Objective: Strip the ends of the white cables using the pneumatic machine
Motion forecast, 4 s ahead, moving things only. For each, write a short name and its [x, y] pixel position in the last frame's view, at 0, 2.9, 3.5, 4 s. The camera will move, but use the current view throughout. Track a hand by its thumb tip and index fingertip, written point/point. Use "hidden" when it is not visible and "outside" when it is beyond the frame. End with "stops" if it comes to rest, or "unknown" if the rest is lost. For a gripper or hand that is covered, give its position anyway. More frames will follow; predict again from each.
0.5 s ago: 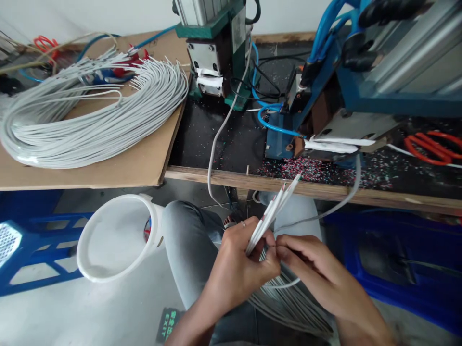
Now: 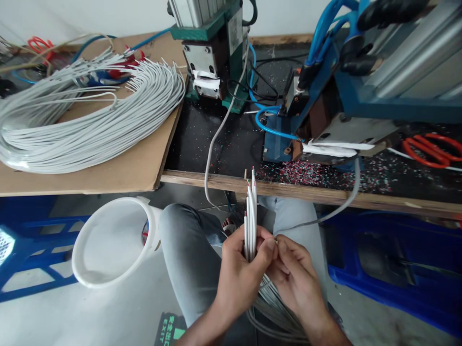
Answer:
bundle of white cables: [250, 231] [252, 233] [243, 231] [276, 242]
single white cable: [273, 252] hidden [293, 278] hidden
left hand: [277, 237]/[274, 247] [292, 237]/[282, 240] [262, 237]/[271, 235] [284, 253]/[294, 266]

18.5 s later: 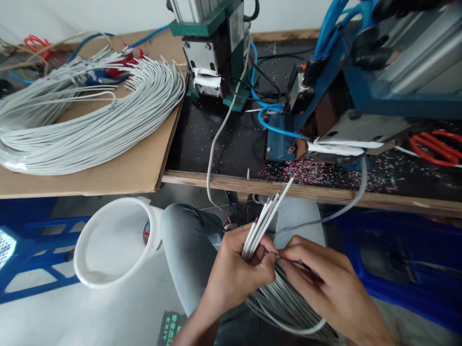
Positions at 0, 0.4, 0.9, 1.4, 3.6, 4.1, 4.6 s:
single white cable: [312, 327] [319, 325] [308, 320] [290, 304] [336, 219] [338, 217] [298, 270]
left hand: [272, 256]/[276, 262] [272, 253]/[282, 262] [278, 257]/[282, 266] [279, 246]/[282, 258] unknown
right hand: [279, 263]/[281, 276] [278, 260]/[281, 277] [278, 260]/[274, 275] [283, 253]/[271, 260] [336, 172]/[339, 154] [338, 171]/[339, 155] [299, 267]/[294, 256]

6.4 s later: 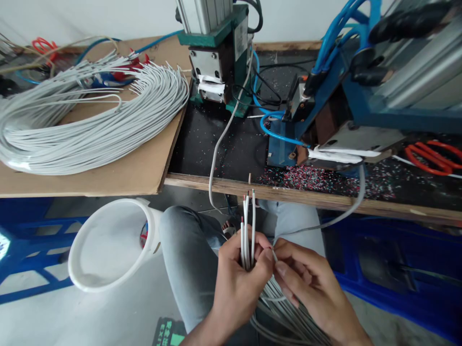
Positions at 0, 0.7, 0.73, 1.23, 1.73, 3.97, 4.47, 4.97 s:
bundle of white cables: [248, 244] [268, 246] [269, 247] [253, 241] [247, 246] hidden [259, 242] [254, 251]
single white cable: [277, 264] [283, 280] [283, 280] [279, 258] [274, 251] [326, 217] [302, 273] [292, 279]
left hand: [274, 245]/[269, 255] [269, 275]/[276, 281] [270, 276]/[276, 281] [278, 254]/[273, 261] [271, 243]/[271, 255] unknown
right hand: [273, 263]/[273, 279] [277, 278]/[276, 293] [277, 277]/[277, 294] [277, 258]/[268, 274] [270, 251]/[257, 252] [337, 176]/[334, 159] [298, 274]/[298, 264] [292, 269]/[285, 260]

